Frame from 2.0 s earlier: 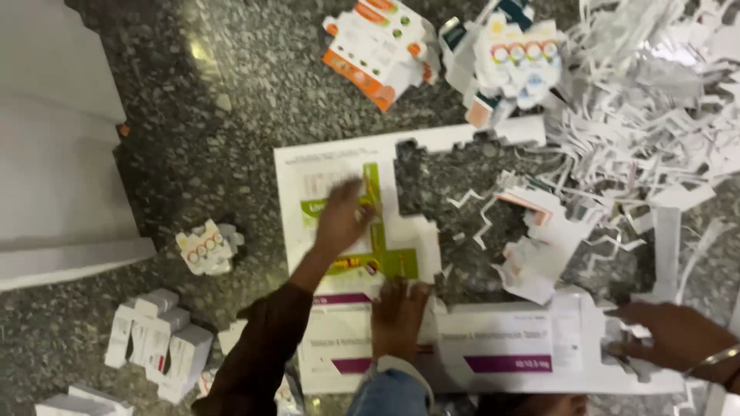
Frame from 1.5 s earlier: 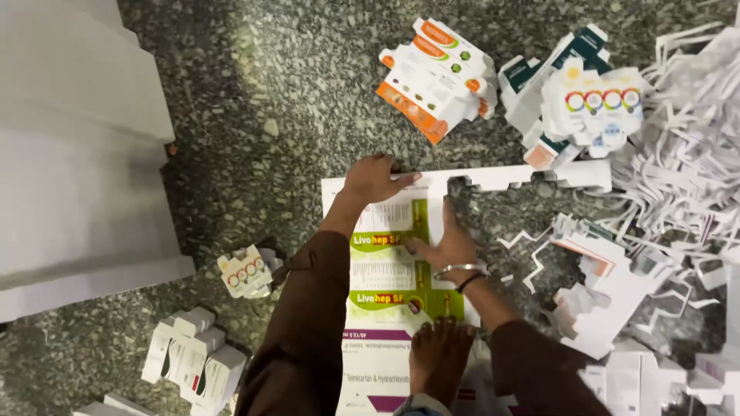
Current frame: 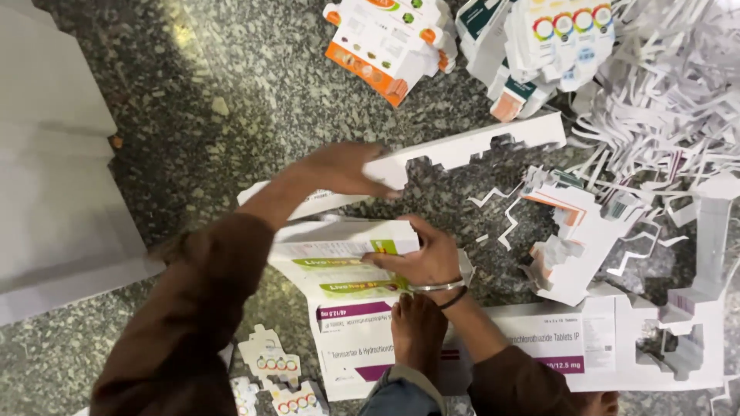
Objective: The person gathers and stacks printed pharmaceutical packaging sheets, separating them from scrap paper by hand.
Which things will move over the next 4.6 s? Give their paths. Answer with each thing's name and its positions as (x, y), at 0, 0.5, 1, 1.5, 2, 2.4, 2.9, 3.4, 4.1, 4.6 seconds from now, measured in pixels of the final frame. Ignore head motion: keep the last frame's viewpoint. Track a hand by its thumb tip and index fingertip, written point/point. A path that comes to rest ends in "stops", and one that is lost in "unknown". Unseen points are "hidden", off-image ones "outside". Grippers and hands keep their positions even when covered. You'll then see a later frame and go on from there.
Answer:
stack of green Livohep carton blanks: (345, 257) (339, 255) (330, 263) (338, 254) (355, 263) (360, 267) (368, 265) (365, 327) (385, 292) (367, 288)
bundle of long white scrap border strips: (405, 164) (389, 172) (387, 179) (408, 187) (401, 202) (380, 185) (383, 188) (367, 227) (371, 202) (372, 202)
left hand: (391, 200)/(380, 161) (251, 214)/(284, 205) (261, 237)/(289, 230) (296, 179)/(276, 203) (275, 231)/(308, 230) (276, 244)/(297, 238) (279, 244)/(300, 240) (263, 310)/(292, 309) (281, 278)/(286, 265) (260, 270)/(279, 260)
right hand: (368, 259)/(392, 229) (371, 258)/(379, 215) (334, 275)/(340, 245) (338, 264)/(341, 239) (342, 272)/(343, 260) (319, 303)/(344, 252) (327, 302)/(338, 257) (394, 348)/(361, 291) (435, 300)/(407, 244) (400, 286)/(411, 248)

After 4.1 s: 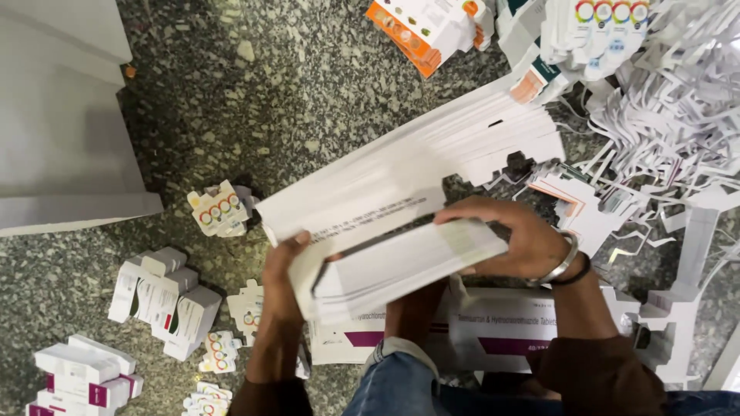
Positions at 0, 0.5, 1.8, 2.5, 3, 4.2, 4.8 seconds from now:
stack of green Livohep carton blanks: (405, 266) (377, 263) (313, 238) (315, 269) (334, 226) (381, 246) (400, 301)
bundle of long white scrap border strips: (405, 173) (394, 177) (351, 163) (305, 163) (343, 149) (365, 141) (377, 174)
left hand: (304, 240)/(304, 229) (272, 232)/(290, 225) (329, 277)/(329, 270) (342, 285)/(329, 255) (347, 278)/(338, 250) (343, 260)/(346, 244) (299, 293)/(325, 259)
right hand: (462, 277)/(442, 218) (418, 261)/(434, 226) (351, 269)/(382, 206) (376, 295)/(389, 238) (390, 239)/(437, 189) (457, 241)/(458, 219) (492, 294)/(478, 269)

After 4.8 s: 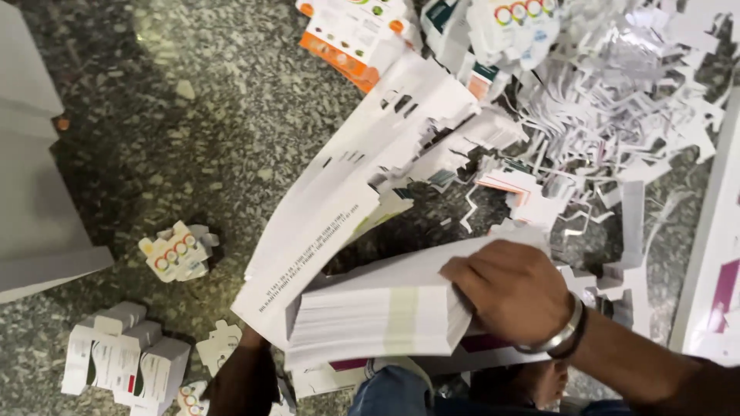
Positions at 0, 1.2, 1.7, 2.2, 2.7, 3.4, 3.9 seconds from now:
stack of green Livohep carton blanks: (387, 310) (483, 296) (544, 317) (543, 307) (557, 318) (558, 322) (590, 360)
bundle of long white scrap border strips: (347, 191) (410, 206) (450, 224) (446, 179) (429, 189) (411, 199) (409, 206)
left hand: (287, 316)/(310, 278) (410, 313)/(384, 287) (485, 327)/(471, 292) (421, 309)/(412, 242) (423, 328)/(412, 298) (401, 326)/(393, 297) (417, 351)/(400, 326)
right hand: (469, 291)/(453, 269) (520, 367)/(547, 246) (501, 323)/(521, 281) (520, 311)/(542, 279) (518, 318)/(539, 290) (515, 334)/(534, 290) (553, 161)/(517, 170)

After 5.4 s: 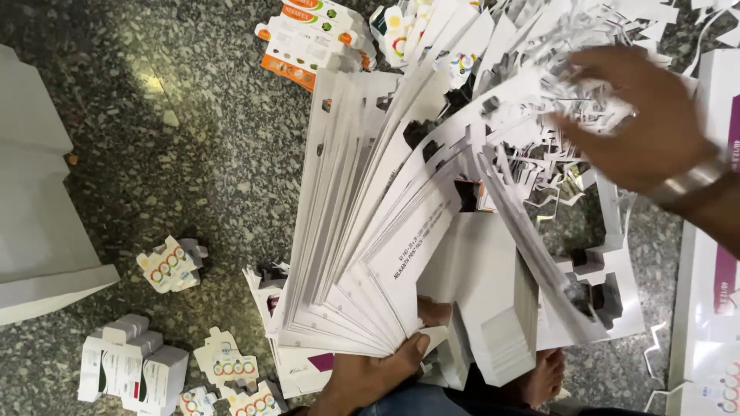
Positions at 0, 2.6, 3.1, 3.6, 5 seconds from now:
stack of green Livohep carton blanks: (486, 295) (486, 295) (486, 295) (513, 242) outside
bundle of long white scrap border strips: (376, 220) hidden hidden (401, 177) (697, 214)

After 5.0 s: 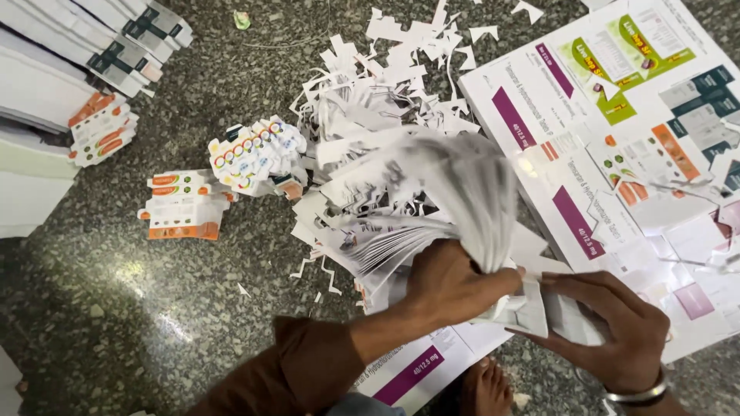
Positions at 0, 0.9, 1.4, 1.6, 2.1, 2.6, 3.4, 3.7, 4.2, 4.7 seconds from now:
stack of green Livohep carton blanks: (561, 310) (567, 328) (556, 270) (543, 264) (534, 251) (536, 252) (529, 243) (528, 245) (520, 239) (502, 240)
bundle of long white scrap border strips: (428, 202) (494, 73) (400, 164) stops
left hand: (517, 283)/(486, 299) (548, 78)/(507, 94) (467, 265)/(484, 214) (467, 261)/(478, 206) (488, 263)/(494, 239) (495, 273)/(486, 255) (493, 246)/(473, 249) (511, 270)/(503, 242) (485, 223)/(480, 218) (380, 94)/(357, 76)
right hand: (531, 326)/(554, 278) (624, 394)/(663, 362) (564, 303)/(618, 276) (560, 292)/(606, 253) (544, 288)/(570, 268) (544, 278)/(580, 252) (540, 269)/(587, 241) (530, 273)/(575, 248) (525, 273)/(577, 244) (524, 277)/(571, 254)

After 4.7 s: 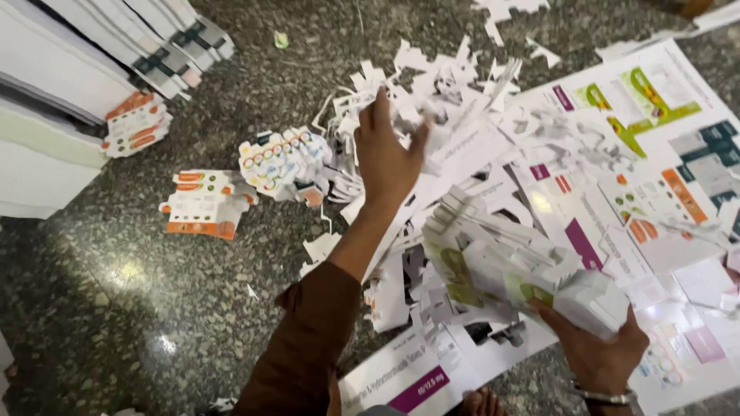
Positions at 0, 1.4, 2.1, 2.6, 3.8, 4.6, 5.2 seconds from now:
stack of green Livohep carton blanks: (520, 266) (541, 264) (538, 277) (536, 265) (527, 277) (527, 284) (537, 298)
left hand: (418, 117)/(398, 99) (506, 262)/(503, 247) (501, 286)/(494, 269) (498, 285)/(492, 271) (496, 288)/(481, 269) (471, 213)/(460, 171) (497, 258)/(483, 254)
right hand: (539, 309)/(587, 291) (547, 305)/(595, 285) (545, 313)/(583, 288) (547, 302)/(587, 278) (545, 314)/(589, 288) (543, 316)/(585, 291) (556, 323)/(588, 299)

